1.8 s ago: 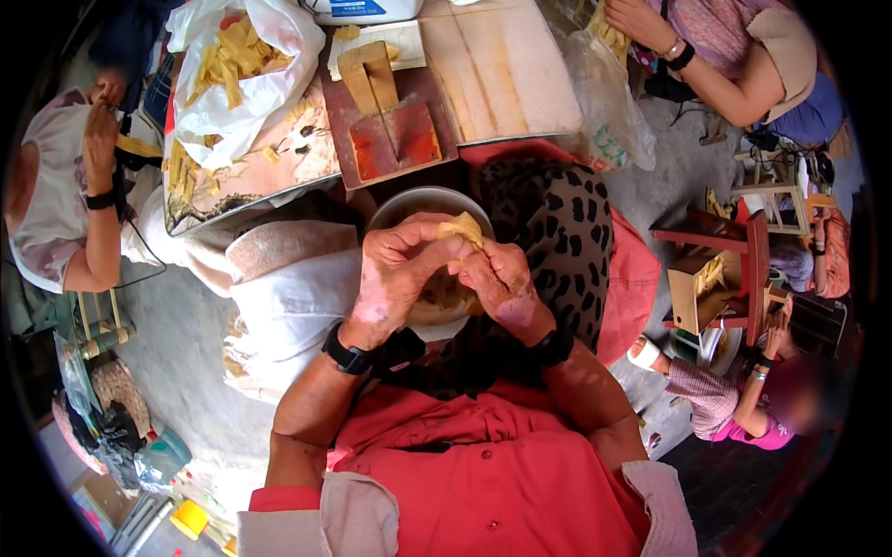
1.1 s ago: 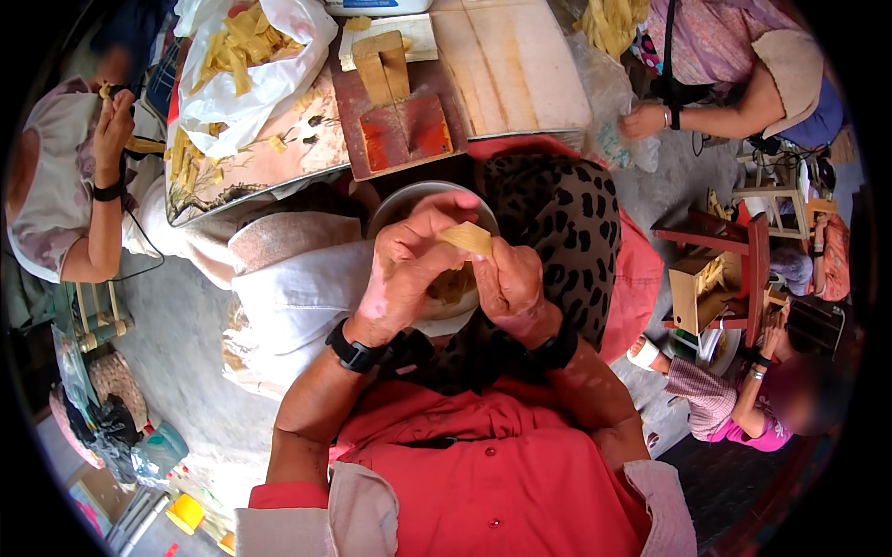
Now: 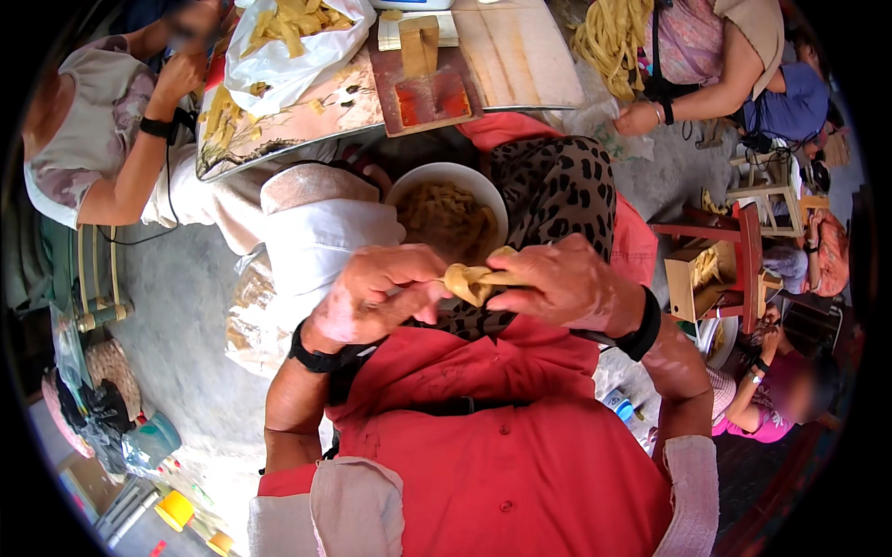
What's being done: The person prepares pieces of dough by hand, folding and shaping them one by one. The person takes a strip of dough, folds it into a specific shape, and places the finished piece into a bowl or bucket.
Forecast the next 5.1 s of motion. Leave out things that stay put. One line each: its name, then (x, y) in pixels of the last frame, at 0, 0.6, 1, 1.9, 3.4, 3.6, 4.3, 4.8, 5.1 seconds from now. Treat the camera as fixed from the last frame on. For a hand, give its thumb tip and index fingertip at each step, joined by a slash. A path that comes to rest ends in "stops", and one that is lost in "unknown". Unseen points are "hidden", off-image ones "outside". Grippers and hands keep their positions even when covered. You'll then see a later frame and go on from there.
long yellow dough strip: (470, 283) (469, 269) (475, 272) (472, 278) (488, 175) (486, 205) (440, 189) (452, 247) (413, 200)
left hand: (437, 290)/(442, 292) (437, 274)/(454, 252) (487, 298)/(492, 265) (430, 277)/(428, 278) (432, 154)/(425, 156) (475, 200)/(480, 190) (405, 175)/(408, 156) (441, 257)/(431, 256) (365, 188)/(373, 203)
right hand: (493, 303)/(499, 263) (503, 277)/(501, 269) (504, 272)/(509, 269) (506, 285)/(512, 280) (504, 174)/(511, 186) (501, 207)/(505, 215) (473, 204)/(472, 209) (476, 256)/(473, 257) (453, 232)/(456, 224)

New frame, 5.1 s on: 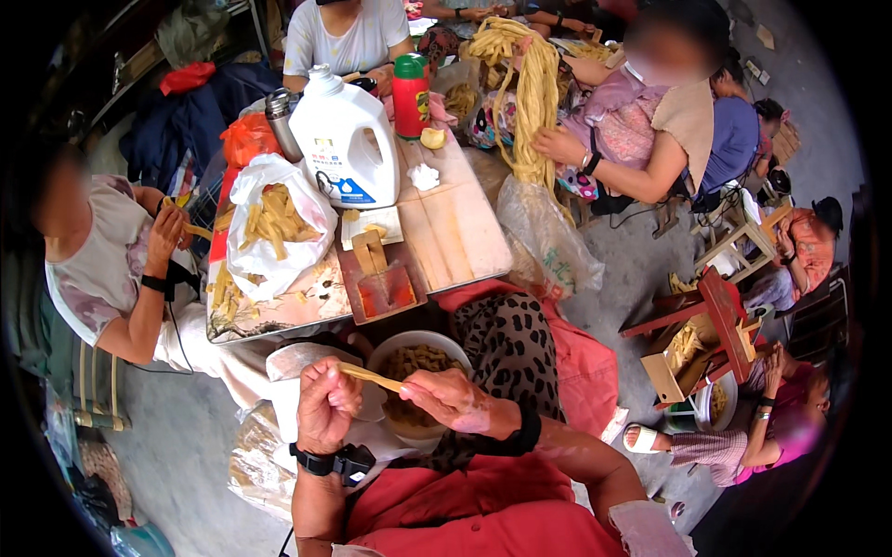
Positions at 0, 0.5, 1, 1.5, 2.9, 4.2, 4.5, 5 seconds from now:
long yellow dough strip: (374, 377) (431, 372) (430, 384) (443, 379) (421, 402) (428, 404) (440, 410) (445, 412)
left hand: (339, 372)/(346, 381) (429, 396)/(436, 382) (440, 410)/(443, 397) (438, 411)/(446, 403) (417, 407)/(423, 398) (419, 406)/(436, 396) (420, 411)/(433, 398) (444, 421)/(453, 400)
right hand: (406, 397)/(409, 391) (439, 392)/(435, 397) (441, 395)/(436, 401) (449, 390)/(444, 397) (427, 414)/(431, 414) (432, 423)/(440, 400) (454, 423)/(462, 411) (465, 422)/(464, 419)

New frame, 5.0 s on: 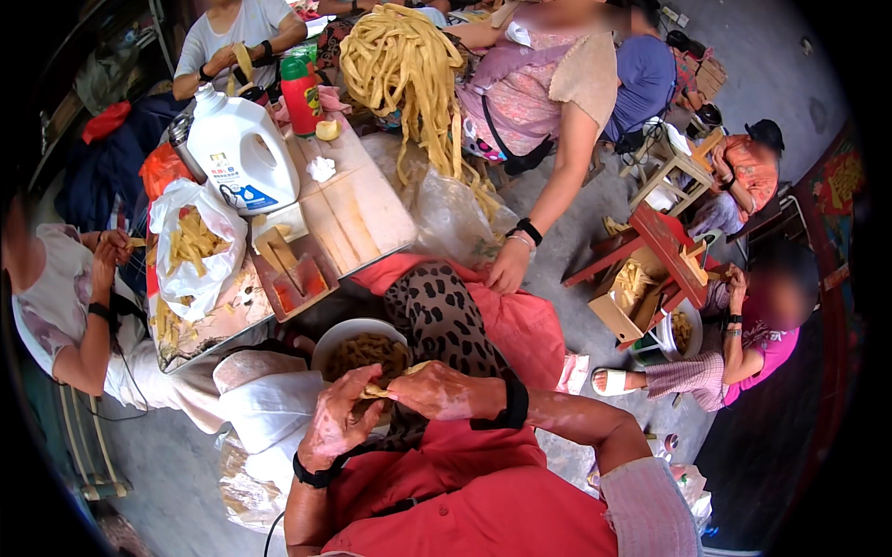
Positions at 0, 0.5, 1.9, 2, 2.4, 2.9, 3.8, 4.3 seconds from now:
long yellow dough strip: (379, 390) (395, 401) (387, 387) (386, 387) (385, 380) (404, 388) (427, 405) (372, 426)
red plastic bucket: hidden (518, 338) (513, 346) (521, 348) (516, 356) (524, 372) (537, 362) (537, 362)
left hand: (379, 398)/(381, 376) (386, 412)/(393, 400) (383, 400)/(383, 392) (382, 402)/(382, 396) (387, 389)/(388, 387) (409, 403)/(407, 398) (413, 445)/(414, 438) (344, 427)/(349, 437)
right hand: (403, 397)/(401, 393) (413, 403)/(410, 395) (503, 289)/(507, 279) (499, 290)/(503, 282) (490, 304)/(497, 298) (512, 317)/(519, 306) (422, 438)/(435, 430) (401, 432)/(420, 425)

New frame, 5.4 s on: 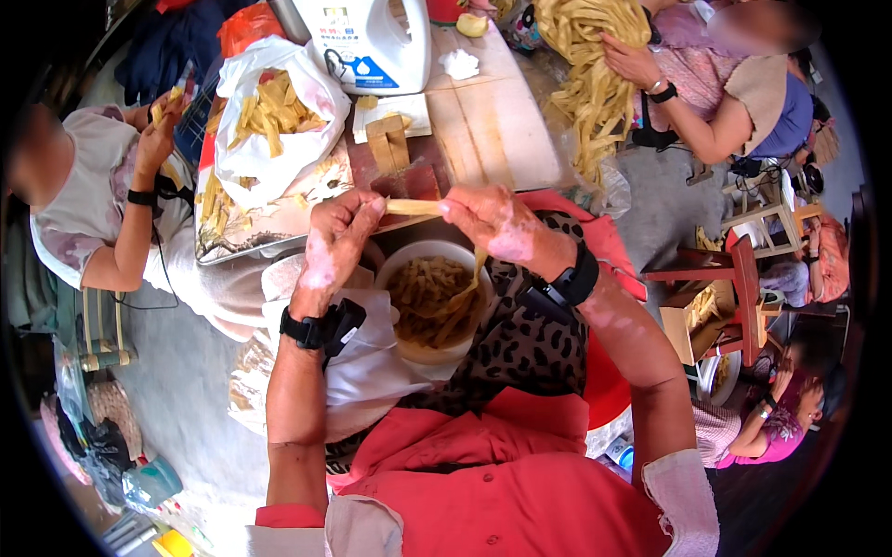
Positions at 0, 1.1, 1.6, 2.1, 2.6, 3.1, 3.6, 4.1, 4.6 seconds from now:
long yellow dough strip: (414, 207) (453, 307) (407, 351) (446, 393) (341, 358) (464, 312) (466, 308) (446, 317) (453, 326)
left hand: (380, 204)/(386, 217) (439, 302)/(442, 280) (383, 342)/(380, 339) (448, 403)/(435, 389) (240, 319)/(264, 357) (462, 341)/(473, 319) (459, 347)/(465, 337) (428, 310)/(430, 287) (453, 343)/(457, 328)
right hand: (444, 209)/(458, 214) (468, 319)/(477, 318) (437, 362)/(450, 356) (461, 398)/(479, 388) (408, 395)/(414, 381) (469, 340)/(466, 340) (471, 323)/(457, 331) (455, 334)/(447, 333) (451, 345)/(458, 345)

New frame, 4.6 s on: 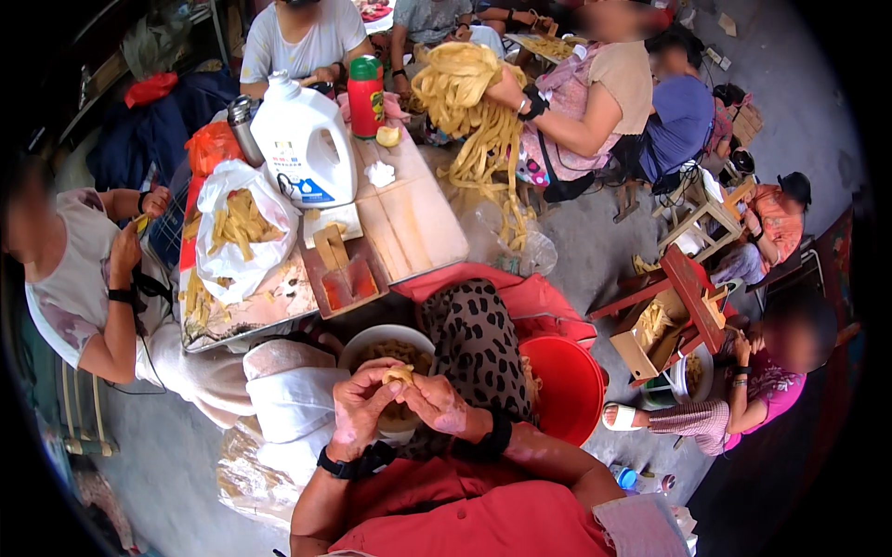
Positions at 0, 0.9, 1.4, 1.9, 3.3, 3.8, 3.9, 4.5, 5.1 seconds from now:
long yellow dough strip: (399, 376) (400, 397) (402, 380) (399, 395) (364, 364) (353, 284) (353, 280) (390, 332) (365, 398)
left hand: (400, 388)/(401, 376) (400, 404)/(402, 399) (395, 386)/(407, 390) (388, 400)/(396, 404) (333, 371)/(334, 376) (330, 287)/(333, 298) (331, 282)/(334, 295) (355, 334)/(353, 326) (338, 397)/(335, 396)
right hand: (401, 392)/(407, 393) (409, 410)/(415, 409) (416, 391)/(430, 387) (428, 398)/(435, 388) (393, 368)/(398, 366) (375, 282)/(385, 286) (375, 278)/(386, 283) (406, 338)/(409, 341) (393, 404)/(396, 399)

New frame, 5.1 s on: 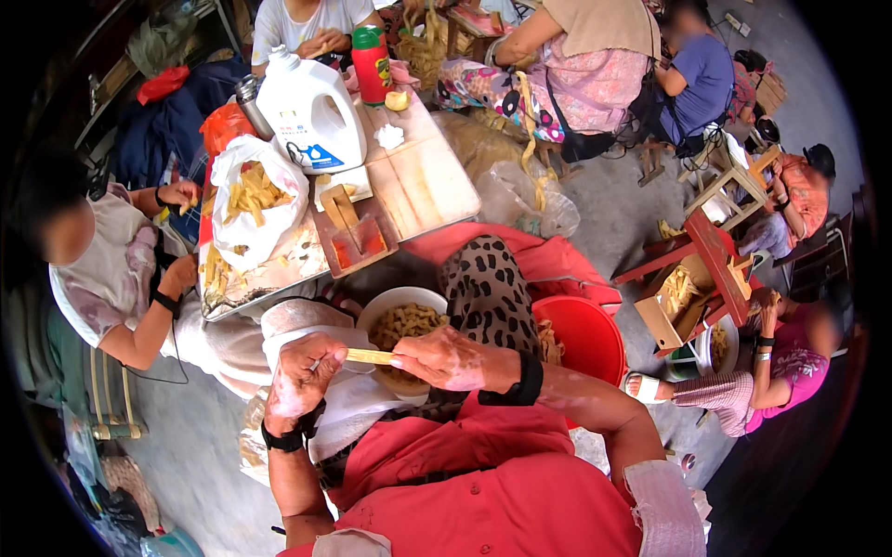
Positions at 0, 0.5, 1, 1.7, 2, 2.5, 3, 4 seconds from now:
long yellow dough strip: (371, 356) (410, 391) (350, 329) (416, 340) (421, 328) (410, 340) stops
left hand: (344, 356)/(341, 355) (400, 402)/(390, 401) (312, 331)/(335, 339) (423, 363)/(425, 348) (409, 350)/(403, 338) (401, 342)/(401, 326) (407, 354)/(411, 343) (402, 344)/(416, 353)
right hand: (398, 362)/(402, 359) (430, 393)/(440, 387) (381, 353)/(383, 350) (423, 345)/(428, 364) (429, 332)/(426, 348) (417, 347)/(426, 356) (413, 360)/(420, 361) (431, 348)/(440, 350)

